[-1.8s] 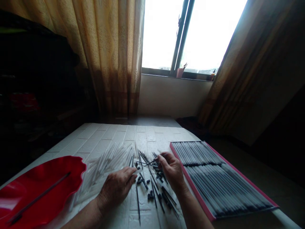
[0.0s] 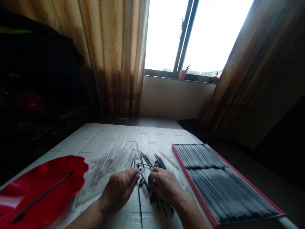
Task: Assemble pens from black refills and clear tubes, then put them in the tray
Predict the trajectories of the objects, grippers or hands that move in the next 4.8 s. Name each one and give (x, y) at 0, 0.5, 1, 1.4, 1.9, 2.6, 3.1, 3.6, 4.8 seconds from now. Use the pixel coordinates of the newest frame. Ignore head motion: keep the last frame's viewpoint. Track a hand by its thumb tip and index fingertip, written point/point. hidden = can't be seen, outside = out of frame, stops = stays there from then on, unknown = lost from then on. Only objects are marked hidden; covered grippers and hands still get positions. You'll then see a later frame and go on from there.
left hand: (139, 176)/(140, 174) (139, 177)/(141, 177) (139, 176)/(141, 177) (139, 178)/(141, 177) (140, 180)/(142, 180) (139, 179)/(141, 179) (139, 181)/(142, 180) (139, 180)/(141, 181) (136, 173)/(135, 182)
right hand: (152, 182)/(149, 184) (149, 164)/(151, 169) (144, 171)/(146, 172) (146, 174)/(143, 173) (146, 170)/(151, 185) (147, 174)/(146, 177) (147, 172)/(148, 179) (147, 173)/(149, 182) (155, 163)/(156, 171)

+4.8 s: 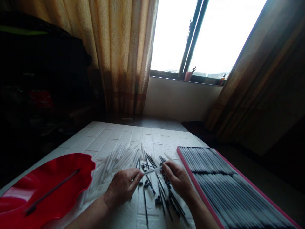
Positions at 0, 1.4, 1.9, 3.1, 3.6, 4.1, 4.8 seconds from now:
clear pen tube: (151, 171) (139, 163) (144, 169) (151, 172) stops
left hand: (143, 174)/(141, 183) (139, 167)/(141, 168) (141, 173)/(144, 174) (144, 178)/(147, 181) (145, 180)/(147, 183) (144, 179)/(146, 183) (145, 178)/(147, 180)
right hand: (161, 165)/(162, 173) (153, 194)/(152, 191) (157, 182)/(154, 181) (156, 170)/(158, 170) (156, 168)/(156, 177) (152, 168)/(156, 180) (153, 166)/(154, 179)

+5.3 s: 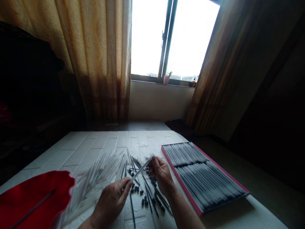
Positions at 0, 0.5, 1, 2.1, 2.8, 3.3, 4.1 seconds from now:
clear pen tube: (142, 169) (157, 156) (224, 176) hidden hidden hidden hidden
left hand: (130, 182)/(133, 185) (135, 187)/(138, 186) (137, 193)/(138, 188) (130, 182)/(132, 178) (105, 187)/(111, 186) (105, 204)/(109, 203) (102, 200)/(109, 188)
right hand: (152, 157)/(149, 165) (158, 159)/(156, 162) (222, 175)/(220, 176) (221, 164)/(219, 165) (151, 168)/(151, 171) (152, 171)/(152, 176) (154, 167)/(153, 169)

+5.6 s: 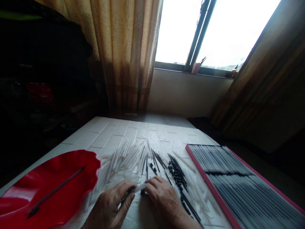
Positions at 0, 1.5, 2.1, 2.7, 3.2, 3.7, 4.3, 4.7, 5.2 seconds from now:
clear pen tube: (139, 188) (142, 197) (143, 198) (142, 195) (144, 198) (142, 195) (143, 199) (141, 196) (141, 195)
left hand: (134, 198)/(137, 188) (135, 201)/(142, 198) (136, 203)/(144, 200) (136, 201)/(143, 194) (139, 203)/(145, 198) (136, 200)/(142, 196) (135, 202)/(144, 200) (134, 199)/(142, 196) (134, 199)/(142, 195)
right hand: (145, 193)/(144, 195) (151, 197)/(147, 196) (150, 193)/(151, 201) (150, 192)/(147, 192) (152, 193)/(160, 208) (153, 196)/(150, 193) (151, 192)/(157, 208) (153, 195)/(151, 198) (150, 195)/(149, 196)

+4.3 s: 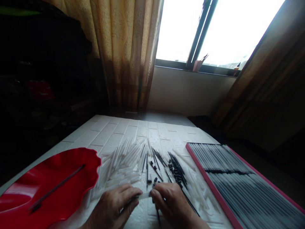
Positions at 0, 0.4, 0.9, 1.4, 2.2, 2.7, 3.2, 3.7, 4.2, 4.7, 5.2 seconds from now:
clear pen tube: (143, 196) (142, 193) (141, 192) (142, 194) (142, 188) (137, 182) (134, 182) (138, 193) (140, 195) stops
small black pen cap: hidden hidden hidden hidden hidden hidden hidden hidden (154, 182) (151, 190) (148, 191)
left hand: (136, 199)/(145, 197) (135, 196)/(143, 193) (135, 197)/(142, 192) (135, 198)/(142, 194) (134, 192)/(135, 193) unknown
right hand: (152, 190)/(157, 205) (153, 193)/(151, 195) (150, 192)/(149, 193) (151, 192)/(152, 199) (159, 182)/(162, 197) (156, 196)/(157, 202) (160, 185)/(155, 184) (158, 179)/(153, 175) (155, 179)/(153, 183) (152, 184)/(148, 188) (148, 189)/(146, 191)

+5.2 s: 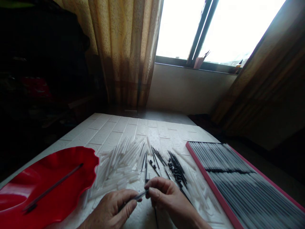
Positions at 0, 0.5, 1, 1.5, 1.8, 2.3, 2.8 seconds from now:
clear pen tube: (139, 196) (138, 197) (133, 186) (124, 173) (124, 173) (127, 173) (127, 173)
left hand: (139, 204)/(146, 204) (137, 203)/(143, 205) (135, 188)/(136, 197) (123, 177)/(128, 178) (124, 180)/(129, 179) (126, 179)/(130, 178) (126, 179)/(131, 178)
right hand: (147, 190)/(145, 191) (147, 194)/(143, 194) (166, 173)/(160, 166) (190, 158)/(187, 154) (189, 158)/(184, 155) (180, 176)/(175, 169) (164, 152)/(160, 149)

